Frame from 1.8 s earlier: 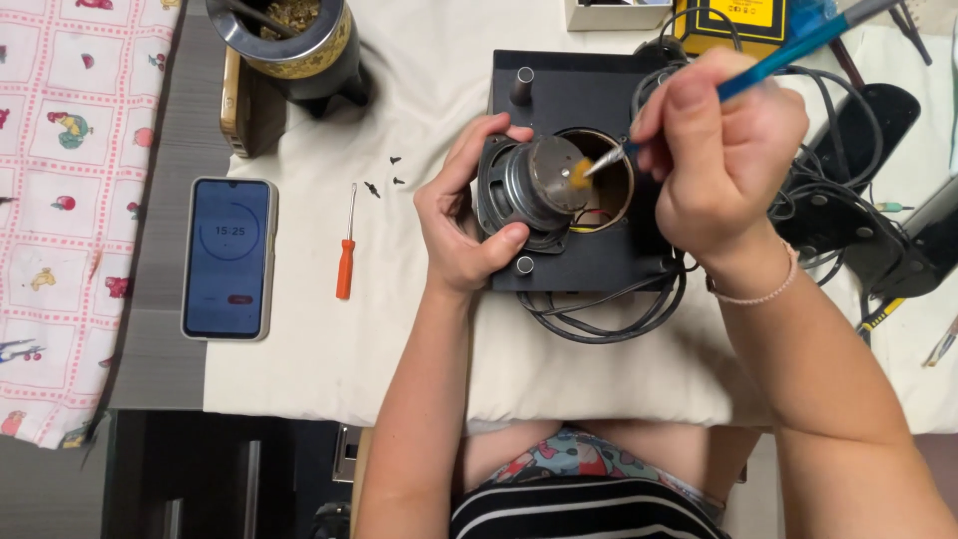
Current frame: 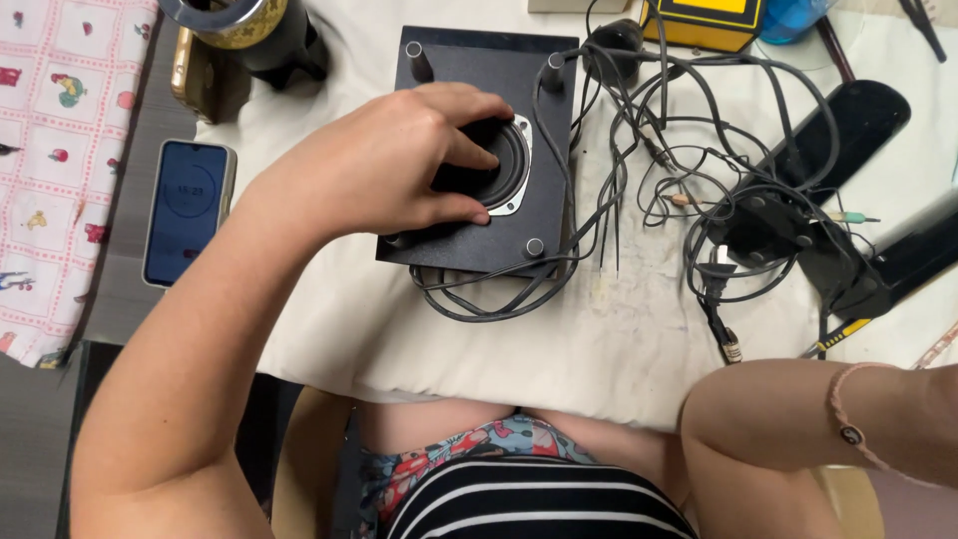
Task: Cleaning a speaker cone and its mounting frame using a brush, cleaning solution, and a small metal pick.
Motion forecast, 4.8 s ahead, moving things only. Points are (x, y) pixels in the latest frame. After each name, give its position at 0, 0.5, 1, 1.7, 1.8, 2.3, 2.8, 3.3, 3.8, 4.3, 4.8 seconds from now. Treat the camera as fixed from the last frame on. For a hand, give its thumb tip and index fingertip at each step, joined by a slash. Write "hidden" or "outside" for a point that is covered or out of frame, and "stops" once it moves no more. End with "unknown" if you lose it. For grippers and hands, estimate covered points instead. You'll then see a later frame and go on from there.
blue double-ended paintbrush: hidden hidden (878, 218) (574, 110) (577, 107) (570, 109) (568, 116) (612, 132) (596, 121) stops
left hand: (484, 220)/(495, 168) (490, 213)/(489, 155) (447, 130)/(435, 115) (456, 157)/(391, 49) (453, 157)/(390, 52) (446, 146)/(387, 57) (444, 142)/(385, 57) (495, 235)/(488, 87) (492, 227)/(490, 109) (499, 227)/(495, 78) (502, 230)/(492, 88)

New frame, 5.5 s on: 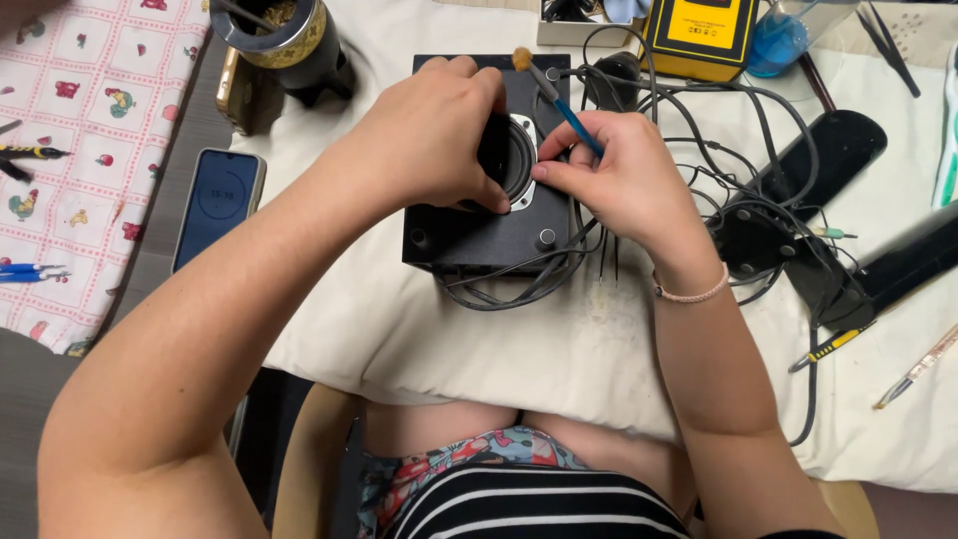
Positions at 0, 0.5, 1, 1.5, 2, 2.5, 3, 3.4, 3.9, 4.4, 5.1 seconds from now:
blue double-ended paintbrush: (579, 129) (574, 138) (569, 146) (564, 142) (581, 117) (585, 104) (583, 146) (566, 151) (587, 152) (549, 173) (541, 169)
left hand: (504, 217)/(492, 115) (495, 233)/(499, 121) (442, 213)/(455, 111) (459, 200)/(403, 82) (449, 180)/(401, 77) (471, 202)/(461, 109) (472, 201)/(467, 110) (468, 199)/(464, 108) stops
right hand: (533, 169)/(544, 165) (531, 179)/(535, 153) (523, 220)/(548, 125) (513, 202)/(548, 101) (534, 157)/(574, 128) (518, 109)/(509, 132) (516, 141)/(510, 193) (510, 150)/(492, 188) (533, 149)/(505, 186) (506, 147)/(482, 170) (490, 150)/(474, 182)

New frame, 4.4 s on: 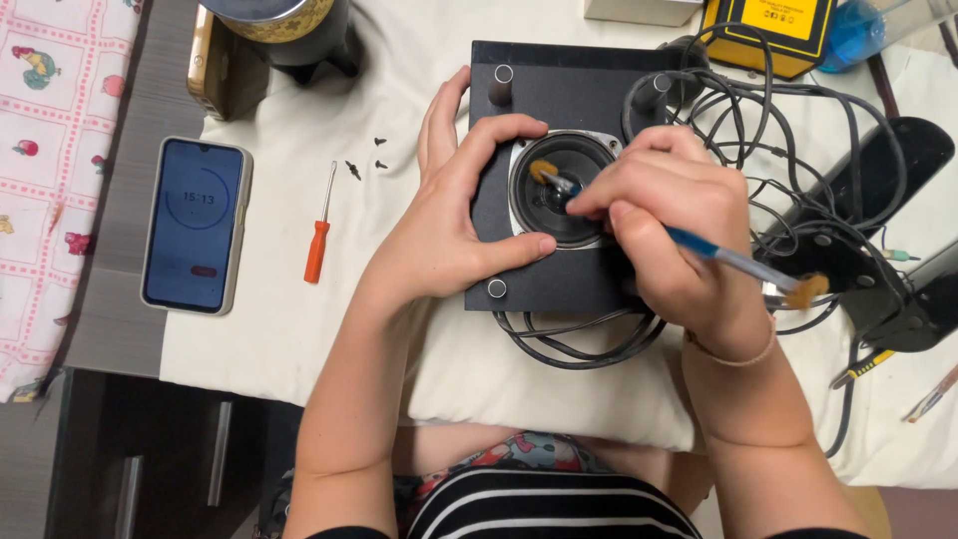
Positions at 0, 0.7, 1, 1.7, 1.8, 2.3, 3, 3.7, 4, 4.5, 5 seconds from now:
blue double-ended paintbrush: (681, 235) (683, 237) (739, 215) (732, 200) (733, 203) (688, 220) (709, 233) (760, 215) (763, 210) (726, 224) (737, 218)
left hand: (554, 245)/(543, 138) (553, 246)/(542, 136) (554, 246)/(546, 138) (552, 247)/(545, 138) (552, 248)/(542, 139) (552, 247)/(547, 142) (526, 246)/(515, 122) (526, 246)/(540, 143) (524, 244)/(537, 141) (504, 247)/(503, 109) (519, 259)/(448, 68)
right hand: (625, 197)/(580, 216) (616, 208)/(574, 235) (687, 177)/(626, 200) (673, 171)/(614, 191) (671, 177)/(615, 196) (641, 184)/(584, 184) (634, 216)/(620, 259) (678, 212)/(640, 247) (686, 195)/(645, 235) (648, 197)/(622, 252) (585, 210)/(576, 201)

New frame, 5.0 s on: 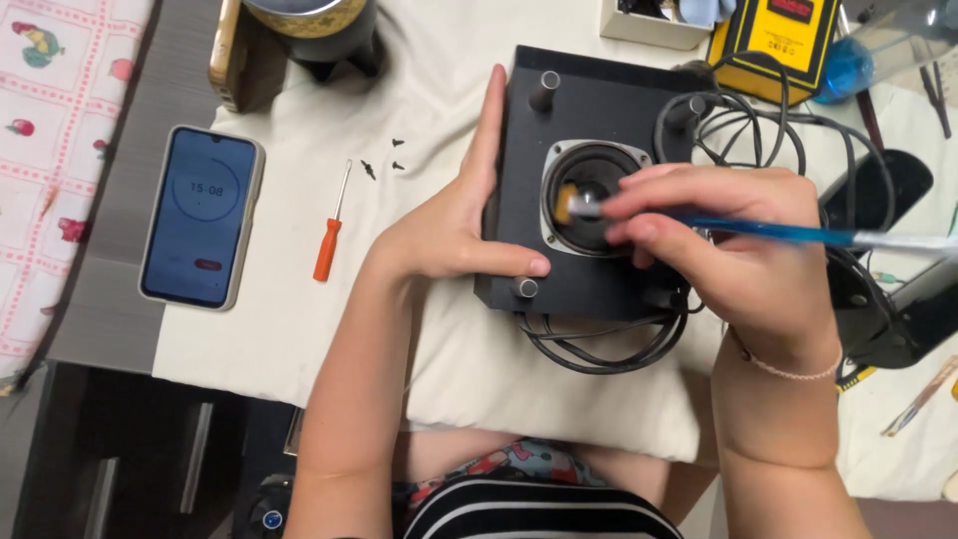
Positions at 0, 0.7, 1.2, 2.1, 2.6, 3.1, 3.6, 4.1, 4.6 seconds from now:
blue double-ended paintbrush: (778, 231) (654, 88) (668, 64) (787, 86) (830, 188) (812, 185) (726, 139) (721, 147) (707, 131)
left hand: (551, 263)/(492, 73) (549, 262)/(499, 95) (549, 251)/(498, 103) (545, 243)/(499, 106) stops
right hand: (627, 217)/(616, 208) (555, 129)/(557, 187) (586, 74)/(586, 122) (698, 82)/(682, 162) (738, 155)/(700, 195) (684, 183)/(663, 219) (607, 181)/(604, 227) (597, 167)/(583, 202) (614, 160)/(615, 213)

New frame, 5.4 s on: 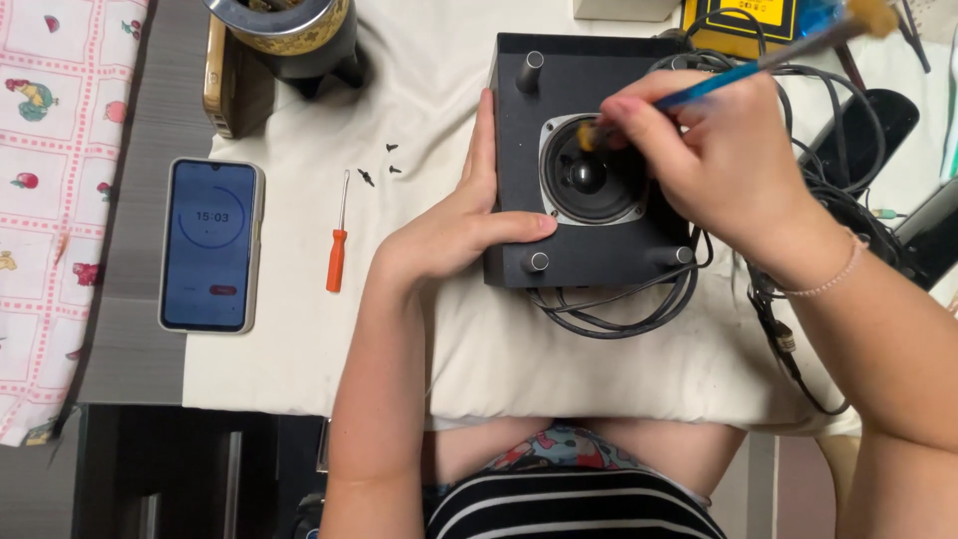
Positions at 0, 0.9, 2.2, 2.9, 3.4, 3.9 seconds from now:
blue double-ended paintbrush: (726, 76) (701, 107) (777, 157) (921, 320) outside (913, 280)
left hand: (549, 219)/(483, 95) (549, 220)/(482, 97) (551, 227)/(466, 92) (297, 206)/(211, 187) unknown
right hand: (615, 98)/(607, 128) (608, 107)/(612, 117) (658, 182)/(638, 218) (814, 300)/(808, 303) (956, 315)/(942, 337) outside

